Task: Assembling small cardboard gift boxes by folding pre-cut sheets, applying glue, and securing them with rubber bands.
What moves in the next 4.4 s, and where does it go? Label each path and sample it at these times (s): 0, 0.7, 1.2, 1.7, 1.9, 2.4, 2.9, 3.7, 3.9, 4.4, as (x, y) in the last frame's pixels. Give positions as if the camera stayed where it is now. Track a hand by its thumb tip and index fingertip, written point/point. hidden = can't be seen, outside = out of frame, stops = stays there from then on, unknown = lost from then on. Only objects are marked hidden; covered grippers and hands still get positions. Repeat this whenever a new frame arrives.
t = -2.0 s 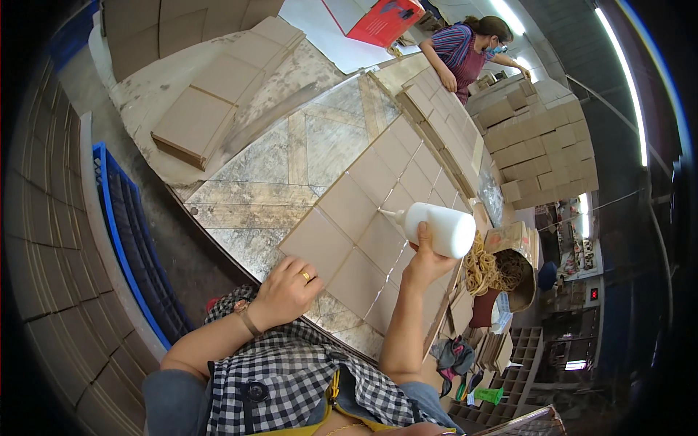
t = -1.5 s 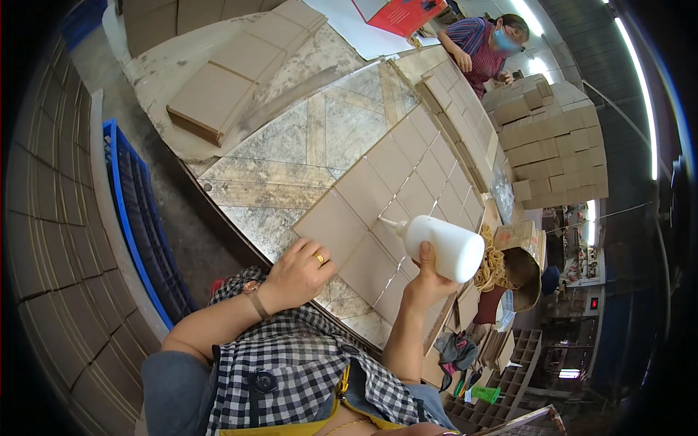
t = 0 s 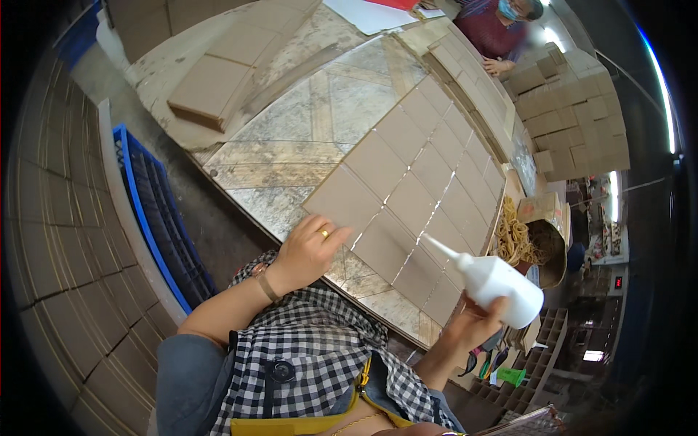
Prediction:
white glue bottle: (499, 289) (541, 229) (536, 190) (536, 182) (535, 185) (535, 201) (533, 194) (532, 206) (530, 209) (525, 224)
left hand: (331, 244)/(348, 229) (319, 240)/(329, 233) (302, 245)/(315, 237) (296, 245)/(308, 237) (296, 245)/(308, 238) (297, 242)/(313, 234) (301, 242)/(316, 233) (302, 237)/(317, 232) (305, 237)/(320, 230) (310, 235)/(322, 229)
right hand: (500, 299)/(506, 286) (540, 222)/(547, 236) (530, 181)/(543, 198) (528, 175)/(541, 189) (526, 178)/(540, 192) (527, 192)/(539, 210) (525, 187)/(539, 203) (523, 199)/(537, 213) (521, 203)/(535, 216) (516, 217)/(530, 231)

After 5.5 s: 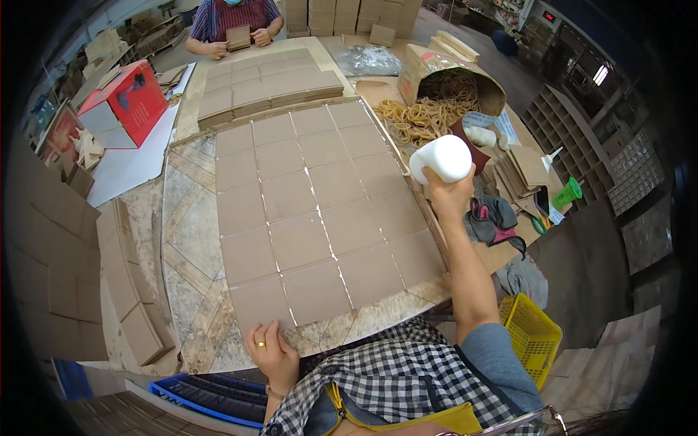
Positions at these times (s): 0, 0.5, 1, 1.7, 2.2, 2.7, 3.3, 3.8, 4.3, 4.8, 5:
white glue bottle: (442, 161) (460, 192) (481, 227) (507, 263) (555, 240) (531, 211) (542, 219) stops
left hand: (277, 335)/(275, 325) (275, 334)/(273, 323) (274, 333)/(272, 321) (271, 331)/(270, 319) (269, 332)/(265, 322) (257, 333)/(250, 329) (269, 330)/(260, 340) (253, 336)/(245, 339) (243, 331)/(254, 332) (244, 325)/(249, 318) (250, 325)/(252, 316)
right hand: (424, 167)/(453, 155) (444, 199)/(472, 186) (461, 236)/(493, 217) (491, 271)/(516, 252) (569, 246)/(558, 232) (532, 221)/(522, 205) (513, 237)/(503, 235) (462, 225)/(470, 210) (439, 215)/(445, 174) (442, 188)/(445, 172) (452, 184)/(446, 170)

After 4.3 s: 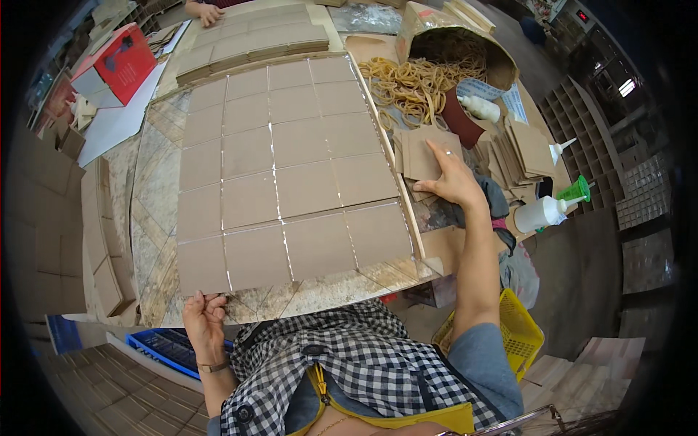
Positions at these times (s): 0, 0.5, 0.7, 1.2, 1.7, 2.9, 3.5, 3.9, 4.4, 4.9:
four-panel cardboard strip (box walls): (287, 251) (286, 250) (288, 251) (282, 291) (278, 294) (277, 305) (282, 316) (298, 312) (335, 259) (323, 255)
square cardboard piece (box base): (428, 154) (435, 142) (434, 141) (311, 265) (231, 287) (222, 283) (230, 299) (249, 288) (267, 243) (278, 235)
left hand: (194, 289)/(204, 290) (188, 283)/(196, 276) (194, 284)/(199, 274) (212, 333)/(213, 322) (219, 323)/(225, 313) (235, 324)/(202, 293) (257, 356)/(215, 296) (247, 349)/(221, 287) (264, 305)/(232, 244) (288, 293)/(264, 229)
right hand: (417, 189)/(431, 143) (423, 158)/(430, 141) (437, 156)/(432, 138) (352, 262)/(338, 256) (265, 289)/(251, 283) (251, 275)/(240, 270) (230, 297)/(222, 280) (372, 336)/(373, 354) (411, 260)/(408, 243) (340, 277)/(342, 260)

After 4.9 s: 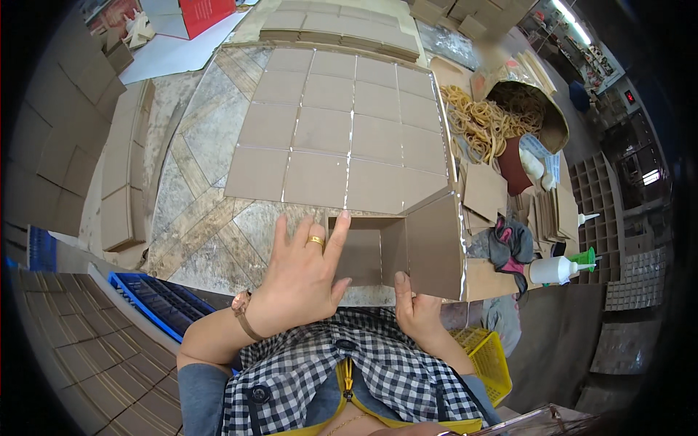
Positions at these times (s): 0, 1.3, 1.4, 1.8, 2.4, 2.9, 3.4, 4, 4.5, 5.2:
four-panel cardboard strip (box walls): (382, 253) (368, 253) (369, 253) (373, 253) (373, 253) (373, 253) (373, 249) (361, 264) (360, 262) (393, 264)
square cardboard piece (box base): (363, 222) hidden hidden hidden hidden hidden hidden (362, 256) (360, 256) (392, 230)
tan rubber band: hidden (453, 142) (454, 145) (458, 144) (356, 207) (371, 205) (370, 216) (361, 274) (362, 216) (392, 271)
left hand: (340, 281)/(346, 212) (335, 307)/(331, 250) (335, 307)/(330, 247) (335, 295)/(330, 230) (347, 232)/(340, 187) (308, 209)/(297, 219) (325, 223)/(325, 230) (315, 271)/(327, 213) (317, 221)/(329, 212) (373, 278)/(350, 248)
right hand: (397, 277)/(402, 263) (456, 148)/(462, 148) (449, 148)/(454, 146) (456, 149)/(459, 143) (377, 204)/(371, 186) (437, 195)/(440, 180) (397, 212)/(393, 205) (409, 262)/(409, 228) (402, 231)/(390, 220) (500, 244)/(522, 237)

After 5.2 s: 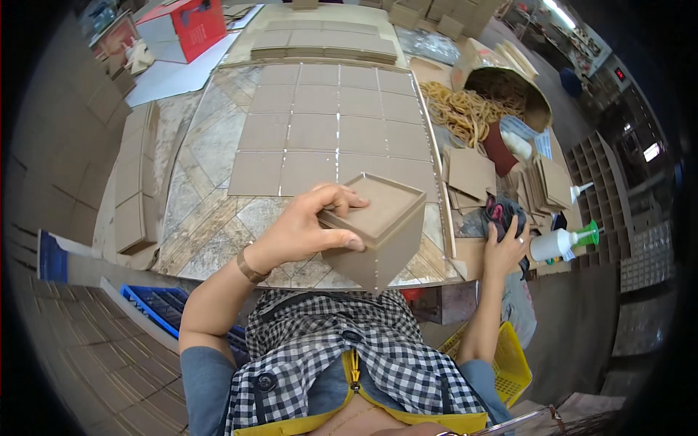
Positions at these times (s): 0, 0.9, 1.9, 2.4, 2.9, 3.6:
four-panel cardboard strip (box walls): (376, 234) (365, 232) (320, 248) stops
square cardboard piece (box base): (373, 205) hidden (320, 241) (319, 253) stops
tan rubber band: (376, 242) (380, 196) hidden hidden hidden hidden
gray and pink rag: (505, 218) (418, 279) (495, 224) stops
small bunch of tan rubber bands: hidden hidden (467, 128) (465, 123) (383, 146) (332, 144)
left hand: (359, 249)/(336, 224) (373, 207)/(349, 203) (277, 254)/(277, 240) (266, 232)/(266, 213) (376, 158)/(377, 137) (337, 150)/(332, 146)
right hand: (495, 224)/(516, 213) (425, 290)/(431, 289) (459, 143)/(458, 143) (468, 107)/(466, 107) (404, 118)/(397, 117) (479, 111)/(474, 114)

